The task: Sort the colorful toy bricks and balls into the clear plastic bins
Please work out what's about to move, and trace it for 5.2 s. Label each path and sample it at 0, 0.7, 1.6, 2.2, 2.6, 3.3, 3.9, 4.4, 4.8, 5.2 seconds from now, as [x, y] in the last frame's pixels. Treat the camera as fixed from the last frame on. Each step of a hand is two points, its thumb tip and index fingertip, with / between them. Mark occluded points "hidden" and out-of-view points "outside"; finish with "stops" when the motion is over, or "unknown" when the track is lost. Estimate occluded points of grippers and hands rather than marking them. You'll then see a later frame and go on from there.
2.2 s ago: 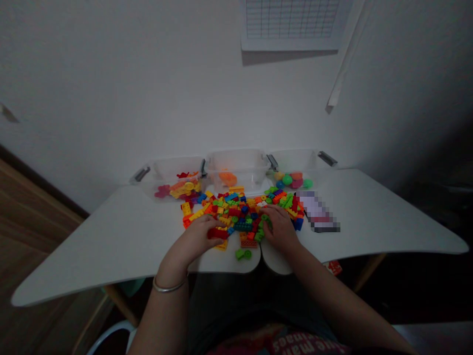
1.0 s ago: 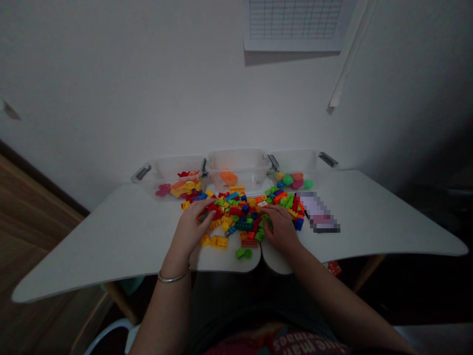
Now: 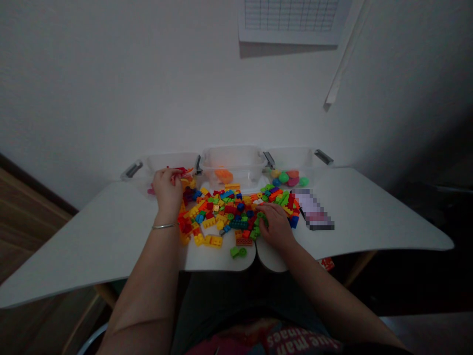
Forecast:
rounded green brick: [238, 252] [238, 252] [238, 252] [238, 252] [233, 250] [230, 245] [229, 241] stops
left hand: [177, 176]/[183, 172] [209, 204]/[210, 200] [220, 223]/[221, 218] [214, 219]/[215, 211] [210, 217]/[211, 212] [208, 218]/[209, 212] [228, 225]/[229, 213] [203, 216]/[200, 214] [207, 218]/[204, 216] [209, 216]/[205, 215]
right hand: [263, 219]/[255, 209] [262, 219]/[254, 209] [262, 220]/[254, 210] [237, 258]/[233, 237] [226, 258]/[223, 247] [214, 248]/[217, 236] [228, 227]/[226, 218] [234, 221]/[231, 215] stops

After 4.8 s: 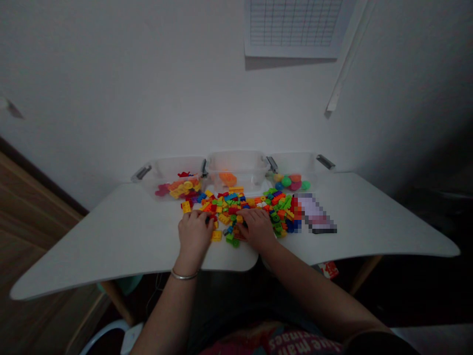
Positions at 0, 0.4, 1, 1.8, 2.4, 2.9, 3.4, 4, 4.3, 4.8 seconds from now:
small yellow brick: [240, 219] [240, 218] [282, 175] hidden hidden hidden hidden hidden hidden hidden
small red brick: hidden hidden hidden hidden hidden [238, 219] [243, 213] [294, 168] [290, 169] hidden
left hand: [212, 218]/[209, 217] [214, 217]/[210, 216] [214, 216]/[213, 217] [213, 216]/[212, 217] [217, 215]/[218, 216] [219, 224]/[218, 217] [221, 225]/[216, 212] [224, 225]/[219, 212] [224, 225]/[220, 215] [225, 226]/[222, 216]
right hand: [238, 222]/[237, 214] [238, 222]/[237, 214] [281, 179]/[282, 173] [288, 174]/[286, 168] [240, 216]/[235, 206] [234, 225]/[230, 217] [241, 219]/[239, 207] [294, 171]/[293, 167] [288, 172]/[284, 168] [283, 176]/[285, 167]

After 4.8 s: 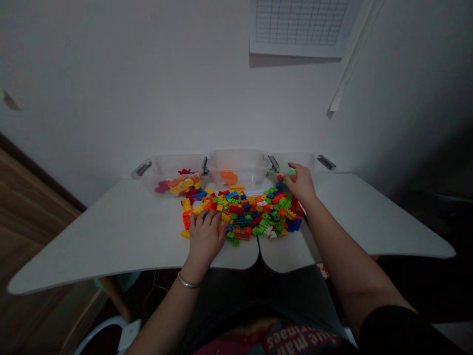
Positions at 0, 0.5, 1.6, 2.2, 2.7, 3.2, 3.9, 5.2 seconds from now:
small green brick: hidden hidden [270, 212] [272, 207] [247, 223] [220, 208] hidden hidden
left hand: [226, 224]/[223, 214] [226, 223]/[222, 214] [226, 223]/[222, 214] [226, 223]/[223, 212] [245, 223]/[243, 219] [226, 206]/[225, 205] [191, 173]/[194, 172] [256, 220]/[258, 219]
right hand: [285, 175]/[287, 166] [274, 206]/[271, 197] [273, 212]/[271, 209] [273, 208]/[270, 205] [251, 222]/[245, 220] [252, 223]/[247, 222] [253, 222]/[250, 223] [257, 221]/[256, 223]

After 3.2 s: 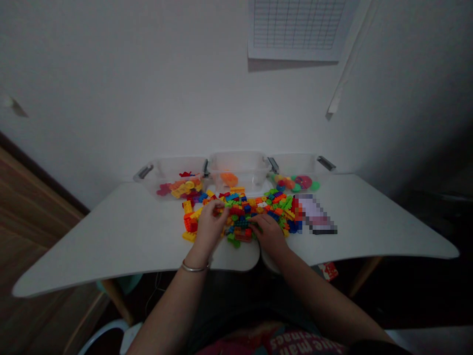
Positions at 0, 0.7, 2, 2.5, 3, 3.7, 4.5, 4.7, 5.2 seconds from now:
small lime green brick: hidden hidden [265, 227] [264, 227] [194, 184] hidden hidden hidden hidden
left hand: [226, 207]/[225, 207] [192, 175]/[195, 175] [256, 221]/[258, 221] [251, 221]/[252, 222] [194, 185]/[192, 181] [196, 180]/[194, 171] [216, 205]/[221, 200] [217, 205]/[217, 200] [216, 205]/[217, 200]

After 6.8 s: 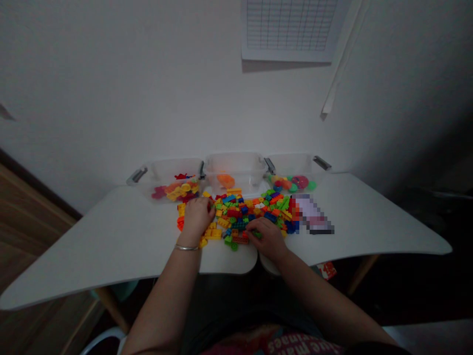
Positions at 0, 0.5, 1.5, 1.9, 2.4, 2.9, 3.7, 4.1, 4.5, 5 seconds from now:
left hand: [213, 209]/[211, 206] [187, 171]/[186, 166] [215, 194]/[214, 184] [230, 225]/[234, 222] [231, 224]/[231, 224] [230, 219]/[230, 219] [184, 181]/[191, 178] [190, 181]/[193, 176] [197, 180]/[195, 176] [216, 202]/[218, 200]

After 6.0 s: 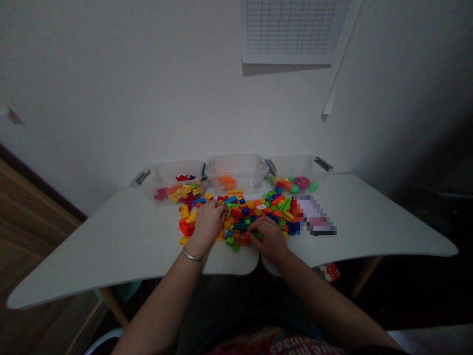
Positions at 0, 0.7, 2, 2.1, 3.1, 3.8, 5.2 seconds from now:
rounded green brick: [234, 246] [234, 246] [234, 246] [234, 246] [234, 246] hidden [186, 178]
left hand: [224, 212]/[224, 212] [225, 212]/[222, 213] [191, 180]/[190, 178] [191, 180]/[191, 180] [229, 244]/[231, 237] [236, 255]/[237, 244] [185, 180]/[186, 174]
right hand: [249, 232]/[249, 235] [249, 232]/[250, 235] [250, 233]/[250, 236] [249, 232]/[250, 236] [242, 239]/[242, 241] stops

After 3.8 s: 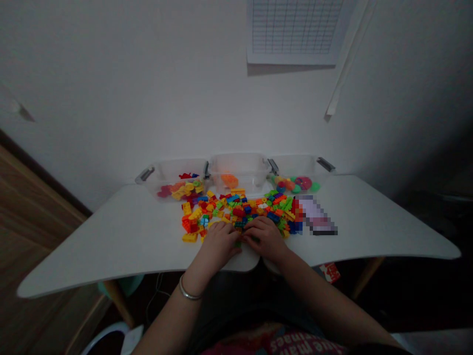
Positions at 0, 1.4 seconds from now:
left hand: [238, 251]/[238, 240] [189, 177]/[189, 172]

